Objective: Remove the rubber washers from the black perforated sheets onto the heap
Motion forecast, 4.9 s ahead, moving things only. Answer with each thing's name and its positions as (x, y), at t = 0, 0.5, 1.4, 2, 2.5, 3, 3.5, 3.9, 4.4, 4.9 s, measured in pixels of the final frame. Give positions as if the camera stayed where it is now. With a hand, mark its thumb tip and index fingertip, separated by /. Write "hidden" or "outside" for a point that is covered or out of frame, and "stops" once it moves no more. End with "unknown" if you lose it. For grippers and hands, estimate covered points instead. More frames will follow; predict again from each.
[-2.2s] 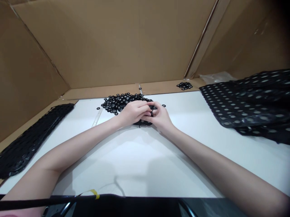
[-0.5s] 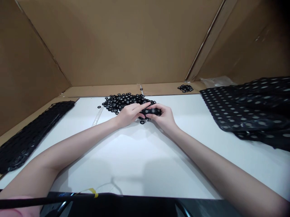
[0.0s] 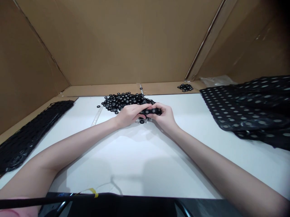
black perforated rubber sheet: (150, 112) (150, 112) (150, 115) (148, 114) (144, 114) (144, 114) (149, 113) stops
left hand: (145, 114)/(151, 106) (145, 117)/(146, 109) (145, 115)/(144, 116) (144, 112)/(143, 111) (126, 90)/(127, 90) (127, 96)/(128, 98) (147, 113)/(152, 110) (146, 109)/(152, 105) (144, 110)/(148, 112) (147, 114)/(148, 114)
right hand: (148, 115)/(149, 111) (147, 115)/(149, 112) (146, 116)/(150, 117) (145, 117)/(147, 114) (143, 119)/(142, 110) (142, 119)/(143, 108) (142, 116)/(146, 106) (144, 114)/(149, 109) (144, 116)/(147, 105) (142, 119)/(146, 104)

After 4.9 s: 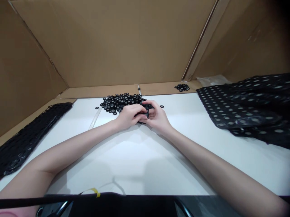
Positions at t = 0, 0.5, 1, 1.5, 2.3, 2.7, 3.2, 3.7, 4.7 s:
black perforated rubber sheet: (146, 113) (143, 112) (140, 112) (147, 106) stops
left hand: (145, 114)/(145, 114) (141, 107)/(142, 111) (123, 86)/(126, 90) (142, 105)/(141, 104) (144, 110)/(144, 108) (138, 105)/(141, 109) (139, 106)/(142, 101) (141, 109)/(146, 105) (129, 96)/(134, 92)
right hand: (139, 119)/(143, 104) (139, 118)/(143, 103) (139, 117)/(141, 106) (152, 102)/(160, 98) (143, 112)/(143, 114) (143, 115)/(142, 114) (145, 109)/(146, 109) (143, 112)/(142, 112) (141, 114)/(141, 116)

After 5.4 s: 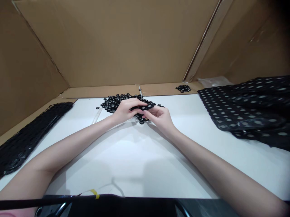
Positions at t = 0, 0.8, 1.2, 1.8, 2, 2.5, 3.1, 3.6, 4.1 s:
black perforated rubber sheet: (147, 106) (149, 107) (147, 108) (146, 107) (147, 107) (145, 104) (78, 29) (26, 59) (29, 135)
left hand: (143, 110)/(147, 106) (145, 107)/(151, 106) (144, 109)/(149, 106) (139, 101)/(143, 105) (128, 88)/(131, 91) (142, 110)/(147, 103) outside outside/(5, 38) outside/(17, 150)
right hand: (144, 112)/(142, 112) (144, 115)/(145, 118) (146, 112)/(146, 117) (144, 114)/(144, 119) (143, 116)/(142, 122) (146, 108)/(144, 111) (142, 119)/(138, 120) (142, 117)/(139, 118) (142, 117)/(139, 118)

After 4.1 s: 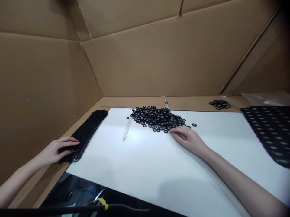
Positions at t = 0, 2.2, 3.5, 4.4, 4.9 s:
white pen-shaped tool: (127, 128) (127, 128) (143, 129) (148, 140) (148, 135)
left hand: (72, 149)/(79, 145) (127, 128)/(128, 129) (155, 131)/(153, 131) (169, 141)/(161, 150) (171, 141)/(159, 147)

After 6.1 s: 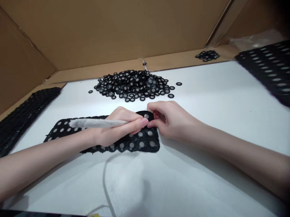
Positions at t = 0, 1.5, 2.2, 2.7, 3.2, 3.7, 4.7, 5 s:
black perforated rubber sheet: (106, 136) (104, 127) (104, 128) (103, 128) (102, 129) (111, 139) stops
white pen-shaped tool: (106, 124) (103, 138) (92, 145) (99, 144) (106, 124) (103, 113) (100, 112) (96, 125)
left hand: (147, 119)/(129, 135) (151, 133)/(130, 152) (150, 141)/(132, 164) (153, 143)/(131, 164) (145, 129)/(123, 150) (136, 108)/(123, 126) (136, 110)/(123, 129) (138, 119)/(124, 138)
right hand: (154, 123)/(160, 121) (161, 133)/(158, 125) (155, 144)/(151, 132) (158, 146)/(151, 135) (157, 144)/(149, 131) (146, 117)/(146, 116) (146, 120)/(145, 116) (147, 124)/(146, 117)

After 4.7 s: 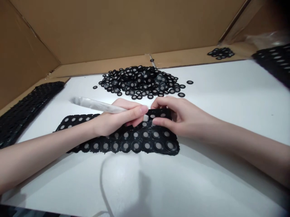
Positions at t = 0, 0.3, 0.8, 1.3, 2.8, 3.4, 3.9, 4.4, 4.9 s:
black perforated rubber sheet: (119, 138) (118, 136) (119, 136) (119, 137) (120, 125) (120, 124) (119, 126) (125, 137) (125, 138)
white pen-shaped tool: (109, 108) (104, 123) (105, 131) (102, 116) (97, 149) (89, 158) (98, 155) (103, 106) (107, 115)
left hand: (148, 109)/(132, 128) (150, 118)/(134, 138) (152, 120)/(137, 139) (152, 121)/(133, 142) (159, 148)/(138, 169) (158, 151)/(137, 172) (163, 160)/(139, 183) (143, 104)/(127, 126) (146, 110)/(131, 129)
right hand: (156, 120)/(155, 115) (157, 124)/(157, 116) (162, 125)/(157, 116) (159, 134)/(157, 119) (159, 148)/(158, 124) (158, 149)/(159, 124) (159, 150)/(163, 130) (155, 125)/(156, 118) (152, 118)/(153, 118)

